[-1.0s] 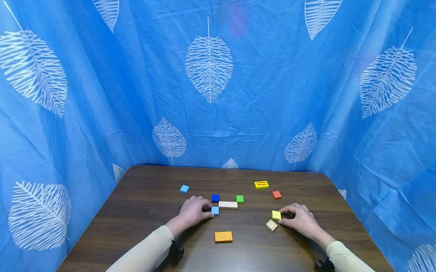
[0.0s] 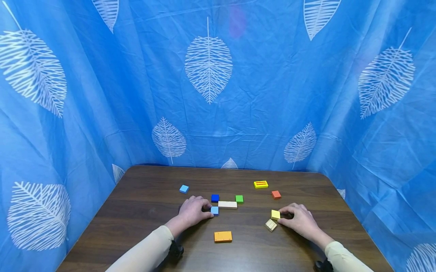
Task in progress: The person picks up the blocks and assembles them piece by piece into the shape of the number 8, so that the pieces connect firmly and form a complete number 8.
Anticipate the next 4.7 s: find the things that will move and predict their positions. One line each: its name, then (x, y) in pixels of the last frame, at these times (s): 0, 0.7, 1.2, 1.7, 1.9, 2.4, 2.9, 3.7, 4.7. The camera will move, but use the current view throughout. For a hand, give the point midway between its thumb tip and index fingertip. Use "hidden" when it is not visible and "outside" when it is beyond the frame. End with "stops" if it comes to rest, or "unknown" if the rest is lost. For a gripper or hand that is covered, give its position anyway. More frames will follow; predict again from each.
pale yellow square block: (275, 215) (260, 204) (250, 204) (243, 209) stops
right hand: (279, 217) (265, 207) (254, 206) (248, 213) stops

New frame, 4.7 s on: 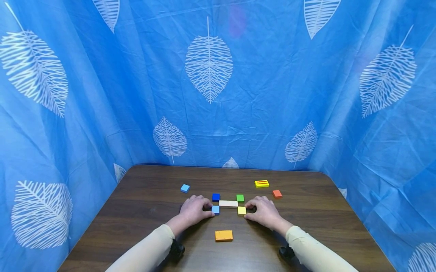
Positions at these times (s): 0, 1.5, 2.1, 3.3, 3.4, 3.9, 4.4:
cream wood-grain square block: (271, 225) (271, 225) (272, 224) (270, 223) (269, 223) (260, 221) (246, 223)
right hand: (246, 214) (269, 218) (275, 226) (274, 226) (273, 225) (265, 223) (251, 226)

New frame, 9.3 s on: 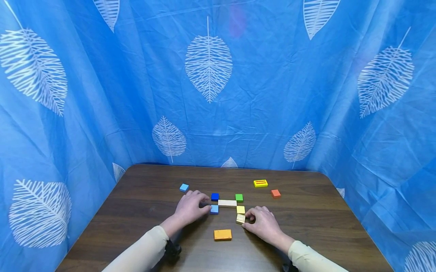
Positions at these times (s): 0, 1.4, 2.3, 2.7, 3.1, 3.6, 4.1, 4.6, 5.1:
dark purple square block: hidden (183, 208) (183, 207) (184, 209) (193, 210) (206, 216) (214, 218) stops
left hand: (211, 205) (181, 208) (180, 210) (182, 210) (192, 212) (205, 219) (212, 222) stops

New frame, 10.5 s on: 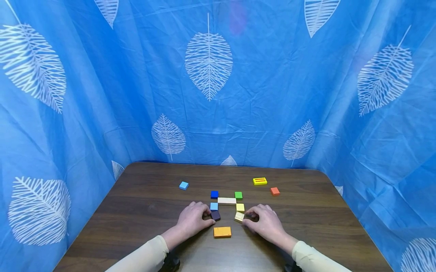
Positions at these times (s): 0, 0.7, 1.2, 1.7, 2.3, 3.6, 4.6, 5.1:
orange rectangular block: (222, 232) (222, 232) (222, 232) (228, 225) stops
right hand: (245, 220) (233, 232) (230, 234) (236, 228) (235, 226) (233, 226) (234, 223) (240, 219)

